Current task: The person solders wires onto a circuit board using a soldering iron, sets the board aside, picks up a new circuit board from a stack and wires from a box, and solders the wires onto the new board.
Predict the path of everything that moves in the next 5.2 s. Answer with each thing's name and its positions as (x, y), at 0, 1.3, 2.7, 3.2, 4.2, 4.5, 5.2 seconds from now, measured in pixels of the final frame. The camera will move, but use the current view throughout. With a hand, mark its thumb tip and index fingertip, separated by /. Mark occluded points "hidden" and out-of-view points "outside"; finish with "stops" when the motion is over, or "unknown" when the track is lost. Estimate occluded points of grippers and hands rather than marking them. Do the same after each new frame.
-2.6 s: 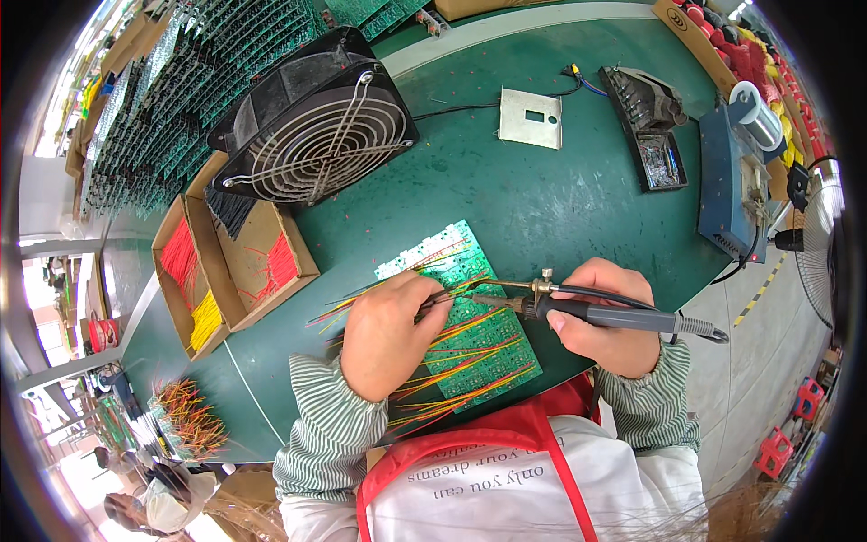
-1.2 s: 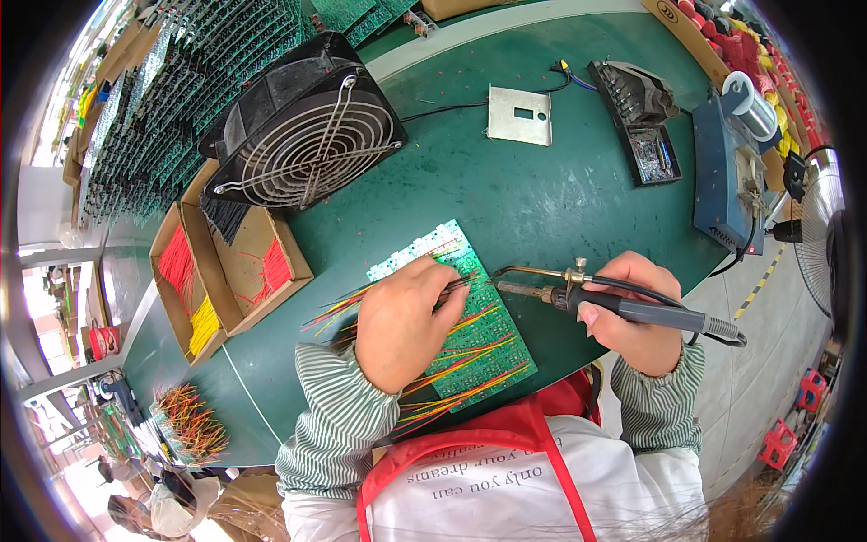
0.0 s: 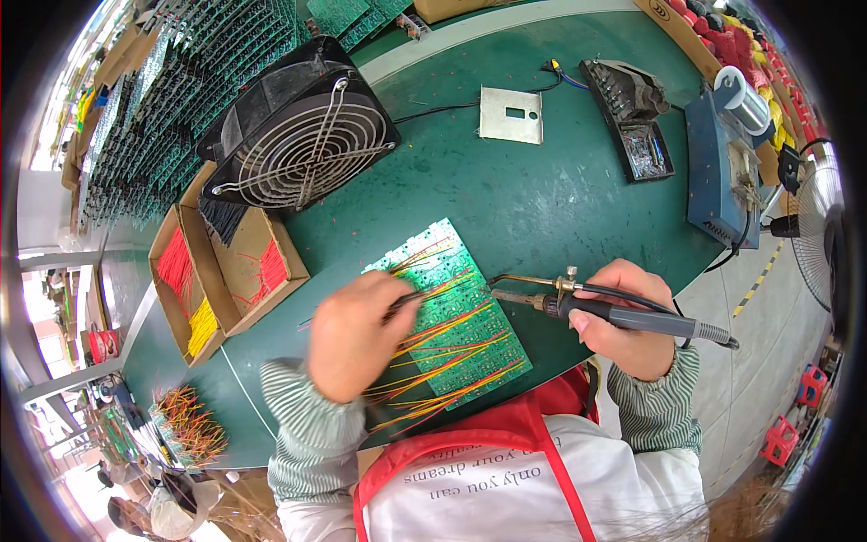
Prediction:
soldering iron with solder feeder: (607, 313) (576, 315) (547, 359) (553, 347) (557, 352) (550, 362) (552, 360)
bunch of black wires: (404, 301) (410, 299) (390, 357) (388, 350) (405, 345) (390, 347) (386, 351)
left hand: (408, 308)/(401, 299) (427, 301)/(415, 294) (406, 356)/(399, 350) (405, 352)/(399, 344) (419, 354)/(411, 344) (409, 353)/(399, 342) (405, 356)/(395, 348)
right hand: (575, 317)/(586, 300) (538, 318)/(546, 302) (508, 366)/(521, 350) (516, 357)/(526, 339) (521, 362)/(533, 345) (509, 370)/(519, 349) (513, 366)/(524, 348)

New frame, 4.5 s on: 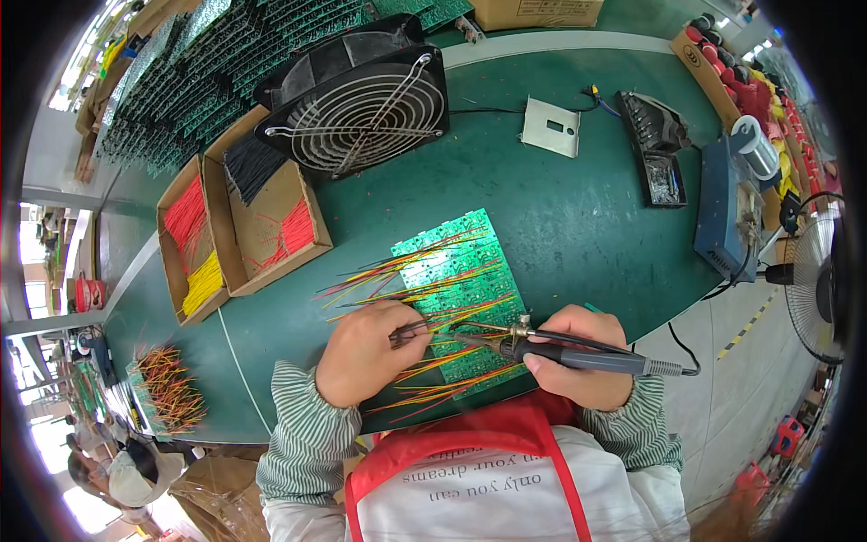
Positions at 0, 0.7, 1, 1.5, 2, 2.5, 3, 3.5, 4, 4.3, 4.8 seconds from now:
soldering iron with solder feeder: (569, 356) (571, 354) (584, 351) (592, 346) (601, 343) (616, 343) (610, 339) (623, 340) (634, 337) (630, 335) (641, 341)
bunch of black wires: (405, 332) (401, 335) (287, 332) (361, 331) (429, 328) (455, 323) (455, 319) (437, 317) (481, 309) stops
left hand: (424, 340)/(415, 328) (420, 342)/(411, 333) (328, 328)/(322, 321) unknown
right hand: (529, 361)/(540, 342) (533, 358)/(546, 341) (549, 356)/(561, 340) (554, 348)/(566, 331) (564, 348)/(576, 331) (580, 345)/(589, 330) (577, 341)/(585, 326) (590, 343)/(598, 325) (603, 337)/(613, 323) (599, 337)/(607, 322) (611, 344)/(619, 328)

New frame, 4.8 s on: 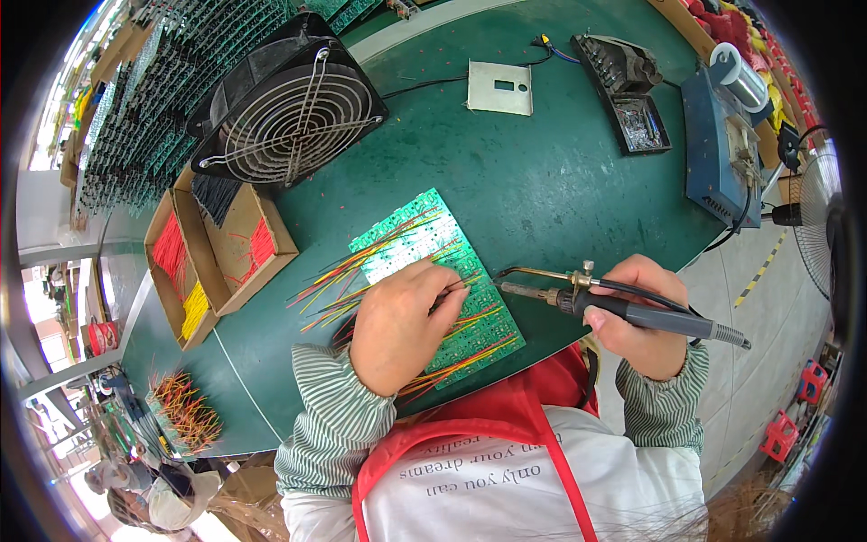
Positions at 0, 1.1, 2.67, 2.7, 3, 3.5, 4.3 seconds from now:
soldering iron with solder feeder: (629, 310) (551, 363) (586, 355) (586, 355) (602, 351) (601, 346) (617, 318)
bunch of black wires: (446, 294) (395, 364) (424, 347) (421, 348) (430, 344) (445, 337) (304, 340)
left hand: (457, 296)/(448, 290) (414, 359)/(406, 354) (433, 345)/(427, 339) (428, 344)/(422, 338) (409, 332)/(403, 326) (456, 335)/(448, 332) (319, 328)/(316, 321)
right hand: (592, 316)/(602, 296) (515, 371)/(526, 353) (547, 362)/(558, 342) (548, 362)/(559, 341) (565, 358)/(577, 338) (566, 352)/(577, 333) (584, 320)/(595, 303)

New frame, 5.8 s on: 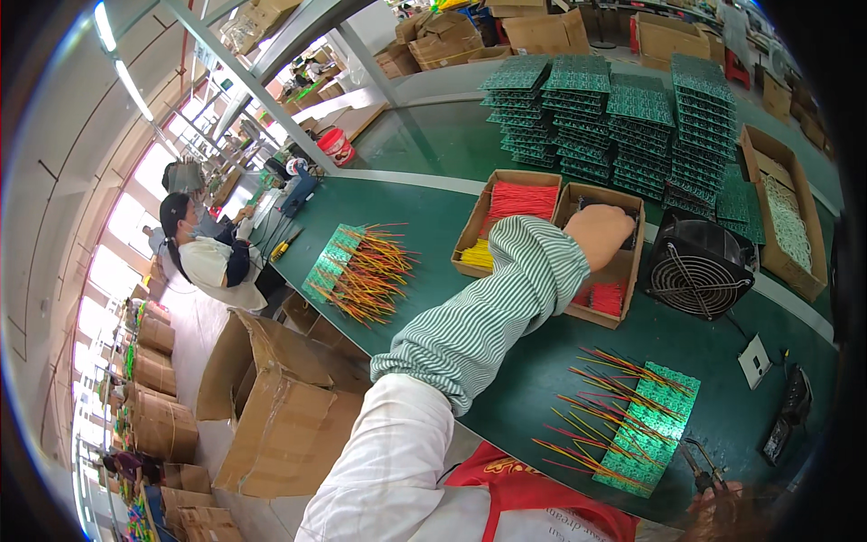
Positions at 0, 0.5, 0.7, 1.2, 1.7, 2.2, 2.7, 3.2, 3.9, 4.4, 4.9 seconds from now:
soldering iron with solder feeder: (718, 499) (718, 508) (717, 512) (689, 533) (686, 535) (686, 531) outside outside (647, 536) outside (655, 541)
bunch of black wires: hidden (534, 334) (522, 337) (627, 443) (639, 454) (640, 454) (633, 452) (583, 463) (580, 461) (597, 462) (597, 468)
left hand: (612, 237)/(616, 231) (552, 367)/(547, 364) (555, 369)/(553, 363) (633, 453)/(634, 446) (643, 464)/(643, 455) (644, 464)/(643, 456) (637, 460)/(636, 453) (586, 471)/(589, 463) (585, 472)/(586, 464) (595, 462)/(600, 455) (601, 477)/(601, 469)
right hand: (709, 491)/(714, 490) (707, 497)/(713, 495) (706, 504)/(714, 499) (676, 521)/(687, 515) (675, 522)/(685, 517) (675, 518)/(685, 514) (673, 531)/(684, 527) (636, 532)/(649, 530) (632, 524)/(644, 522) (638, 534)/(651, 531) (641, 530)/(652, 527)

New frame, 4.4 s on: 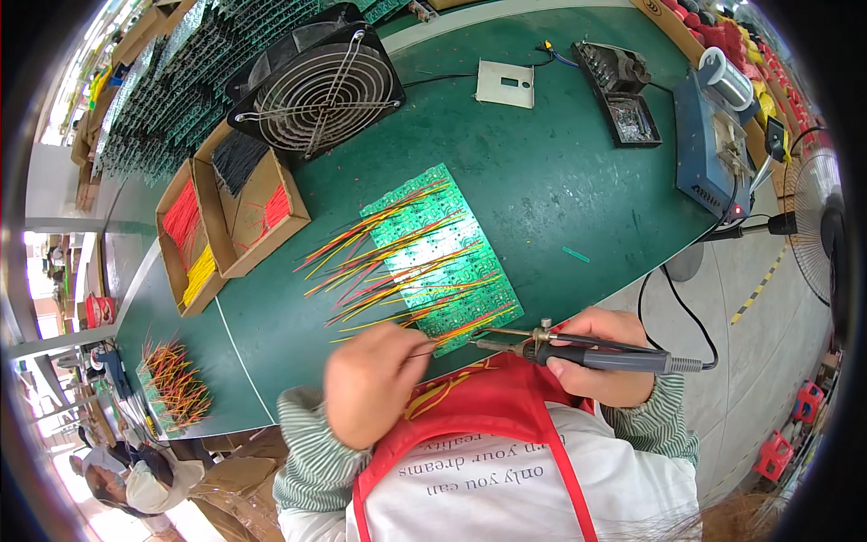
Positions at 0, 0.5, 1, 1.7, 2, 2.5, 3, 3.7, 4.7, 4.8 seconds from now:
soldering iron with solder feeder: (589, 356) (587, 350) (603, 350) (608, 343) (617, 342) (634, 339) (635, 337) (630, 334) (623, 274) (619, 268)
bunch of black wires: (417, 347) (436, 344) (446, 339) (460, 333) (459, 332) (479, 327) (480, 323) (477, 325) (229, 174) (229, 151)
left hand: (416, 348)/(412, 339) (450, 346)/(442, 339) (415, 328)/(408, 323) (472, 336)/(466, 326) (471, 336)/(465, 328) (478, 330)/(477, 319) (494, 322)/(488, 317) (489, 323)/(483, 318) (241, 167)/(237, 167) (241, 149)/(238, 145)
right hand: (553, 364)/(566, 346) (552, 356)/(564, 342) (567, 355)/(580, 338) (576, 348)/(585, 331) (583, 347)/(595, 329) (603, 345)/(612, 326) (604, 342)/(611, 322) (597, 340)/(607, 323) (584, 276)/(594, 262) (581, 268)/(591, 256)

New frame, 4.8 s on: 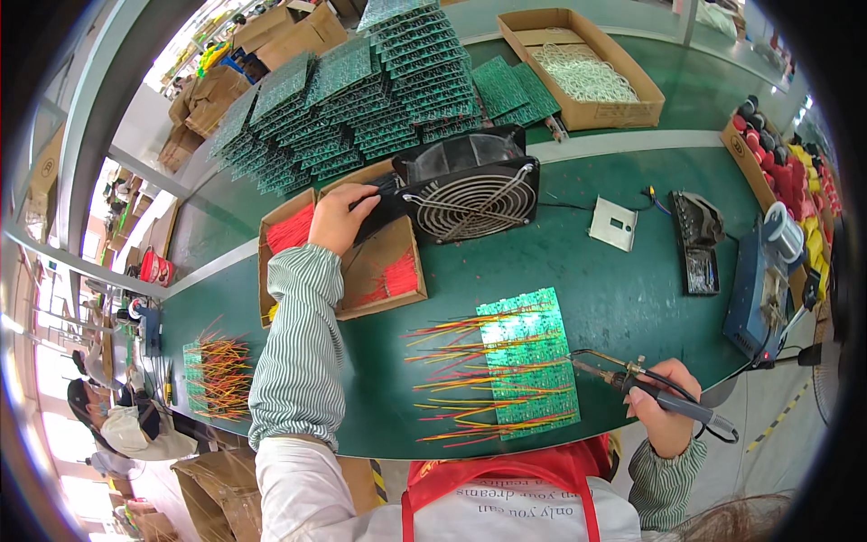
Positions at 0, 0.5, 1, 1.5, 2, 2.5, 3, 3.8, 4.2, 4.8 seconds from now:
soldering iron with solder feeder: (661, 397) (651, 380) (655, 380) (662, 381) (658, 382) (656, 379) (648, 380) (626, 370) (570, 378) (600, 364)
bunch of short red wires: hidden (404, 268) (404, 249) (399, 231) (386, 234) (388, 237) (381, 298) (480, 373) (473, 354) (465, 329)
left hand: (375, 204)/(371, 198) (408, 269)/(400, 266) (402, 255)/(397, 250) (404, 240)/(399, 236) (391, 240)/(393, 237) (394, 243)/(392, 237) (390, 305)/(390, 296) (469, 383)/(475, 372) (557, 422)/(565, 416) (478, 332)/(472, 326)
right hand: (634, 393)/(644, 384) (625, 377)/(634, 367) (630, 378)/(639, 368) (641, 374)/(649, 367) (632, 379)/(640, 369) (630, 376)/(638, 365) (620, 377)/(630, 365) (598, 366)/(609, 353) (541, 378)/(553, 354) (571, 367)/(581, 350)

